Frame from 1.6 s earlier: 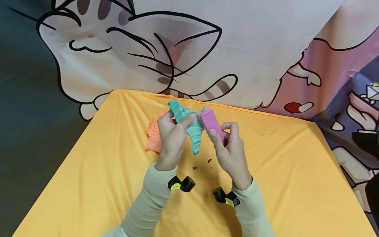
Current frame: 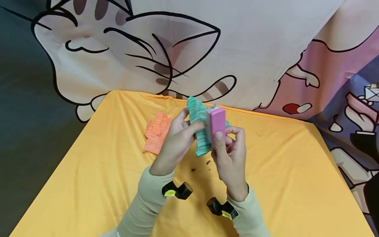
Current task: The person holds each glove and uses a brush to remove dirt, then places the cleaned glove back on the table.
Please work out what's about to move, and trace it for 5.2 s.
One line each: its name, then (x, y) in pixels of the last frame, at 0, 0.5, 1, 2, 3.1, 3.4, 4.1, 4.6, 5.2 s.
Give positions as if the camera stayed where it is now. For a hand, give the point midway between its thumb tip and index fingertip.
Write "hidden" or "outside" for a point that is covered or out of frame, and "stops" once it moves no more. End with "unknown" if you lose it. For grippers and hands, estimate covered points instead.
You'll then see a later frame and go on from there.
green striped glove: (201, 121) (209, 125) (202, 121) (199, 127) (200, 131) (197, 131) (198, 128) (197, 130) (200, 131)
pink scrub brush: (219, 130) (237, 132) (229, 130) (215, 134) (232, 127) (215, 133) (224, 130) (218, 134) (230, 129)
left hand: (204, 116) (212, 119) (206, 116) (202, 120) (196, 120) (197, 120) (205, 120) (207, 127) (203, 129)
right hand: (220, 134) (239, 131) (231, 134) (220, 137) (232, 129) (218, 132) (227, 132) (221, 135) (232, 130)

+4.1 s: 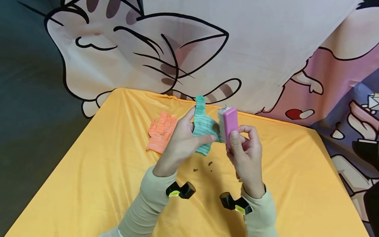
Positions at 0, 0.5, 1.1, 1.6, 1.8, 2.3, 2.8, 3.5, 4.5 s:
green striped glove: (205, 128) (204, 130) (207, 131) (203, 130) (206, 132) (205, 138) (200, 136) (200, 130) (205, 134)
pink scrub brush: (231, 131) (225, 135) (237, 131) (223, 136) (226, 134) (243, 129) (220, 134) (223, 137) (233, 137)
left hand: (213, 121) (214, 128) (210, 130) (214, 130) (214, 133) (207, 135) (209, 135) (207, 128) (210, 132)
right hand: (233, 134) (227, 136) (238, 131) (225, 137) (225, 136) (241, 131) (218, 140) (224, 142) (232, 142)

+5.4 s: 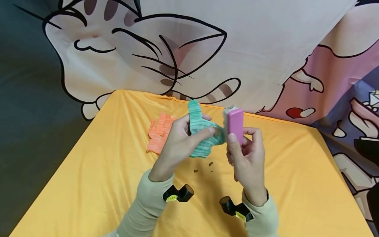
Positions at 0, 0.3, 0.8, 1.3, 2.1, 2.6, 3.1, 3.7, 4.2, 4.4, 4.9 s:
green striped glove: (203, 128) (208, 135) (209, 140) (192, 126) (197, 132) (201, 135) (192, 126) (190, 131) (208, 139) (200, 138) (188, 126)
pink scrub brush: (235, 132) (241, 135) (230, 139) (232, 131) (213, 133) (220, 132) (218, 133) (209, 135) (231, 133) (218, 133) (210, 134)
left hand: (212, 124) (210, 119) (215, 120) (189, 106) unknown
right hand: (236, 135) (240, 138) (226, 140) (228, 133) (213, 136) (216, 135) (216, 136) (208, 138) (228, 136) (218, 136) (210, 136)

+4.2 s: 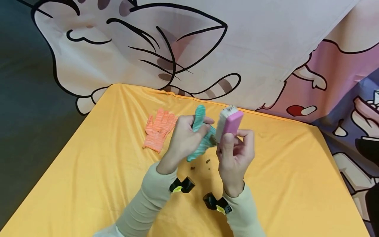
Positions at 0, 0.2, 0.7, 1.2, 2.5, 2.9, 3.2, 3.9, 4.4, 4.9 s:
green striped glove: (205, 137) (196, 136) (184, 123) (190, 131) (177, 121) (203, 138) (188, 134) (192, 127) (178, 122) (188, 122)
pink scrub brush: (229, 132) (215, 132) (208, 132) (207, 132) (210, 131) (223, 131) (205, 133) (210, 133) (204, 135) (205, 135)
left hand: (209, 122) (204, 120) (184, 107) (193, 115) (171, 107) (203, 118) (189, 115) (197, 111) (169, 99) (193, 106)
right hand: (225, 135) (215, 135) (207, 134) (206, 135) (210, 134) (220, 133) (205, 138) stops

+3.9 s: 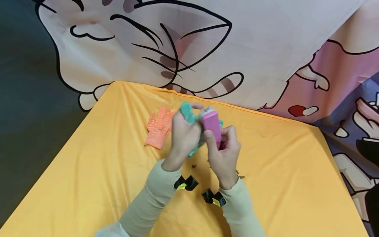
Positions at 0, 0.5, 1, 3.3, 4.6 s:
green striped glove: (195, 125) (182, 120) (191, 120) (198, 124) (206, 136)
pink scrub brush: (213, 131) (207, 134) (208, 133) (218, 130) (227, 130)
left hand: (201, 109) (173, 97) (197, 104) (202, 110) (214, 122)
right hand: (210, 136) (208, 139) (209, 137) (220, 131) (226, 134)

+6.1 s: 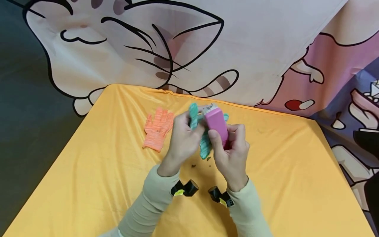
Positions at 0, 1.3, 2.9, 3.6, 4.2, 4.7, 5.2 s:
green striped glove: (204, 135) (185, 128) (188, 124) (191, 120) (188, 121) (184, 125) (202, 130)
pink scrub brush: (218, 129) (203, 132) (207, 130) (216, 126) (218, 128) (199, 134) (217, 128)
left hand: (207, 113) (188, 108) (192, 103) (198, 105) (189, 99) (187, 103) (205, 113)
right hand: (217, 132) (205, 137) (207, 134) (215, 133) (215, 135) (201, 140) (214, 135)

